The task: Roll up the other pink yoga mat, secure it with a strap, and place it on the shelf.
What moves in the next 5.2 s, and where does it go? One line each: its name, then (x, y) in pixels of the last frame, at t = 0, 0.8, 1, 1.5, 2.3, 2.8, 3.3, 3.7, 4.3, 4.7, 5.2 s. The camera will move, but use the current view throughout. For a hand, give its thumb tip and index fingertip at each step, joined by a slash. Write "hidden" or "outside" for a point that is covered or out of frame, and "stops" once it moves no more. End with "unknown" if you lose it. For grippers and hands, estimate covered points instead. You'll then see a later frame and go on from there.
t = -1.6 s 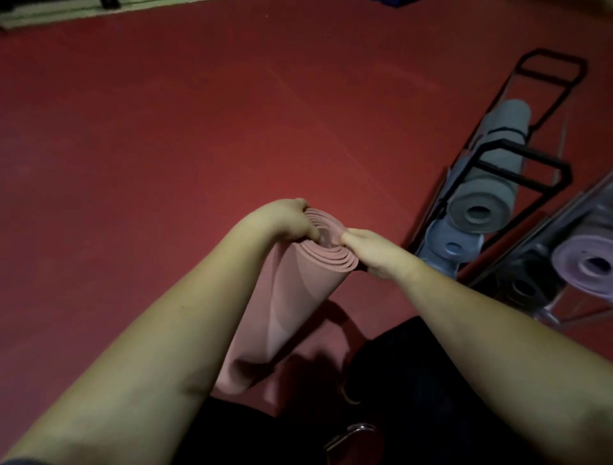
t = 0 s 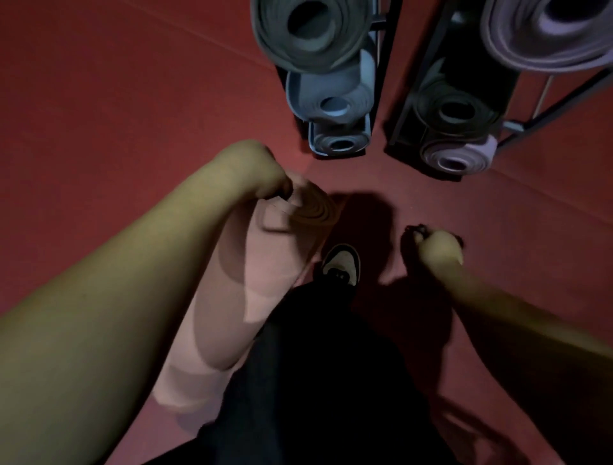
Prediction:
rolled pink yoga mat: (244, 292) outside outside outside outside outside outside outside (4, 416) outside (9, 346)
black elastic strap: (423, 233) outside outside outside outside outside outside outside (51, 448) (31, 426) (80, 408)
left hand: (292, 192)/(274, 183) outside outside outside outside outside outside outside outside outside outside
right hand: (418, 232)/(420, 233) outside outside outside outside outside outside outside outside/(15, 360) outside (62, 296)/(19, 337)

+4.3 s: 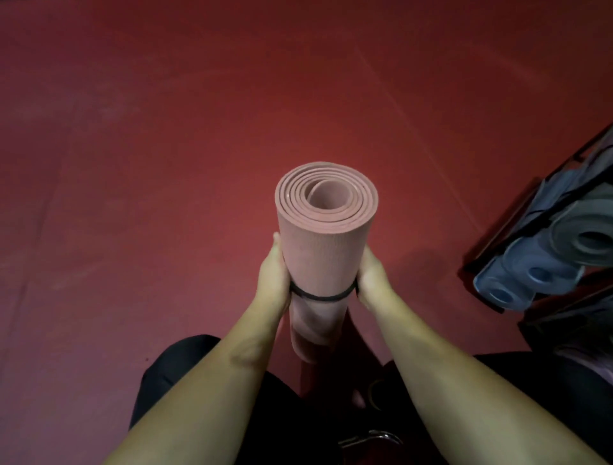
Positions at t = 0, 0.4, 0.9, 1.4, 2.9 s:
rolled pink yoga mat: (324, 264) (325, 243) (328, 235) (338, 221) outside
black elastic strap: (323, 297) (325, 279) (324, 292) (325, 294) outside
left hand: (287, 230)/(297, 239) (283, 205)/(299, 216) (284, 219)/(302, 228) (292, 251)/(308, 263) outside
right hand: (353, 236)/(337, 244) (358, 213)/(342, 223) (356, 235)/(339, 236) (356, 265)/(337, 269) outside

